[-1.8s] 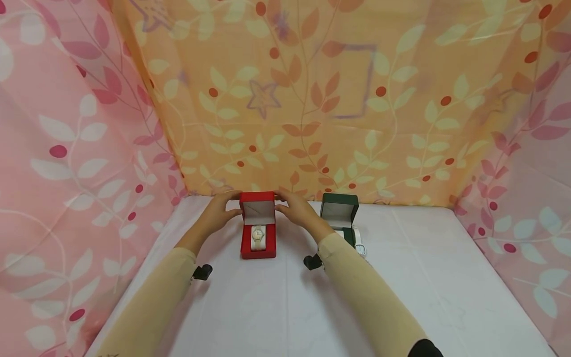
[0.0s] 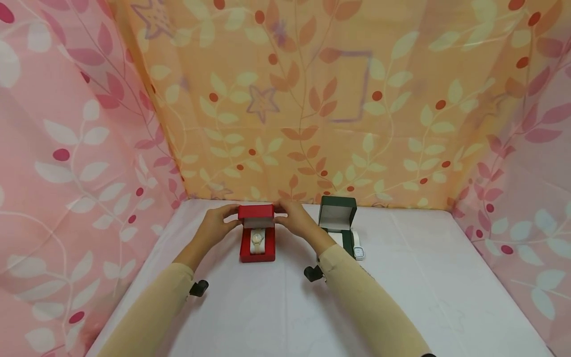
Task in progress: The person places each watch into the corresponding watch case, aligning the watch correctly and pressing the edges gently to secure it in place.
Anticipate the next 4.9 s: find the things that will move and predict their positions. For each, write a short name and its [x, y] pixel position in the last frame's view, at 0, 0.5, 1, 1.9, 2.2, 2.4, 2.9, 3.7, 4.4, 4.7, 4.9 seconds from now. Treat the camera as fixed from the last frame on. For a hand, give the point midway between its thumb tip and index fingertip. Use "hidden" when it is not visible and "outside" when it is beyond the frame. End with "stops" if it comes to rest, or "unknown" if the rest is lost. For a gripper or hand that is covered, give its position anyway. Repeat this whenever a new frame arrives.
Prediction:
left hand: [239, 215] [239, 219] [239, 221] [239, 226] [239, 226] [240, 228] [240, 228] [240, 230] [241, 235] stops
right hand: [270, 215] [270, 218] [270, 219] [269, 223] [269, 224] [270, 225] [269, 226] [269, 230] [268, 235] stops

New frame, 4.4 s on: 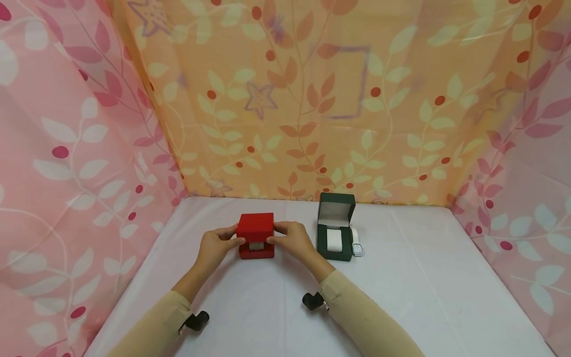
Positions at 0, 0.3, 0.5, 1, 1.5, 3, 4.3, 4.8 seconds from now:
left hand: [240, 232] [240, 234] [241, 236] [241, 240] [241, 243] [272, 239] [314, 245] [325, 240]
right hand: [266, 232] [266, 235] [266, 236] [267, 240] [269, 241] [292, 252] [332, 246] [352, 235]

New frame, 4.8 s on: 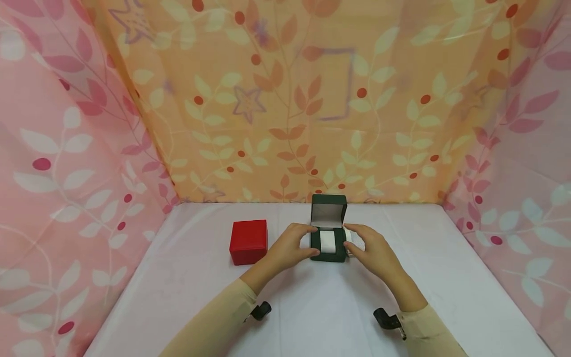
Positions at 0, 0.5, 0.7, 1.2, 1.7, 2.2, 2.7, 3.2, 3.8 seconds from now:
white watch cushion: [327, 242] [327, 242] [327, 242] [328, 242] [328, 242] [328, 241] [328, 239] [328, 235] [315, 239]
right hand: [345, 236] [355, 238] [355, 240] [354, 246] [353, 247] [354, 250] [354, 245] [351, 244] [344, 245]

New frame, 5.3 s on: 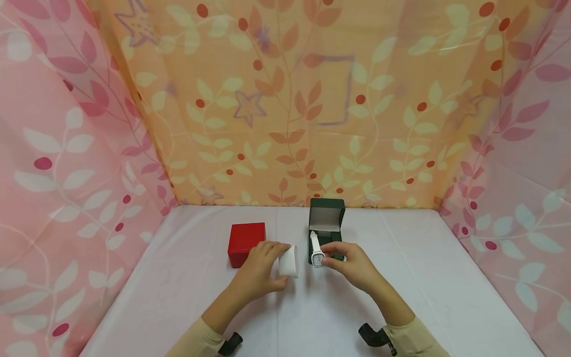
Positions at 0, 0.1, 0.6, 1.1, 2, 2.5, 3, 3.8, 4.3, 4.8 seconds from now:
white watch cushion: [287, 262] [287, 262] [291, 265] [297, 268] [297, 269] [298, 268] [295, 261] [295, 258] stops
white square-faced watch: [317, 256] [317, 256] [315, 258] [313, 260] [307, 265] [305, 263] [300, 254] [300, 250] stops
right hand: [319, 258] [318, 259] [317, 259] [314, 262] [308, 264] stops

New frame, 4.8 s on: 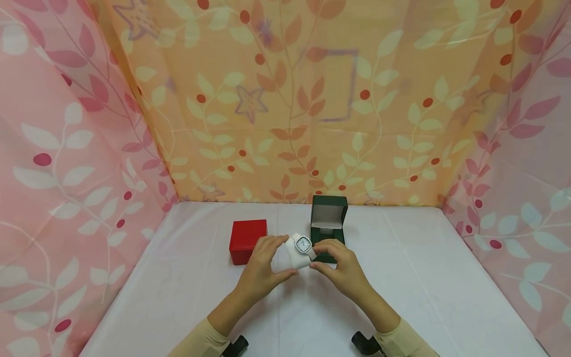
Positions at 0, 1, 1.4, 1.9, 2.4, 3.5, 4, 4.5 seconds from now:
white watch cushion: [298, 253] [298, 253] [298, 253] [298, 254] [303, 261] stops
white square-faced watch: [303, 245] [302, 245] [302, 245] [302, 248] [307, 257] [307, 259] stops

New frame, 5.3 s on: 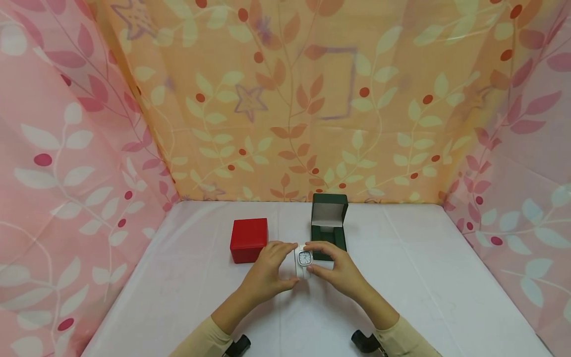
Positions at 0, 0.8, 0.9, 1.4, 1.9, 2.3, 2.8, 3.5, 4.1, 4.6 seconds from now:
white watch cushion: [303, 262] [303, 262] [303, 262] [303, 262] [303, 262] [303, 261] [302, 260] [306, 257] [316, 246] [321, 237]
white square-faced watch: [304, 259] [305, 261] [305, 261] [305, 262] [305, 261] [304, 260] [303, 259] [306, 255] [317, 244] [322, 235]
left hand: [298, 265] [298, 265] [298, 265] [298, 265] [298, 264] [297, 264] [297, 263] [299, 259] [309, 247] [314, 238]
right hand: [305, 261] [305, 264] [306, 264] [306, 265] [306, 259] [307, 257] [308, 260] [312, 258] [323, 246] [328, 238]

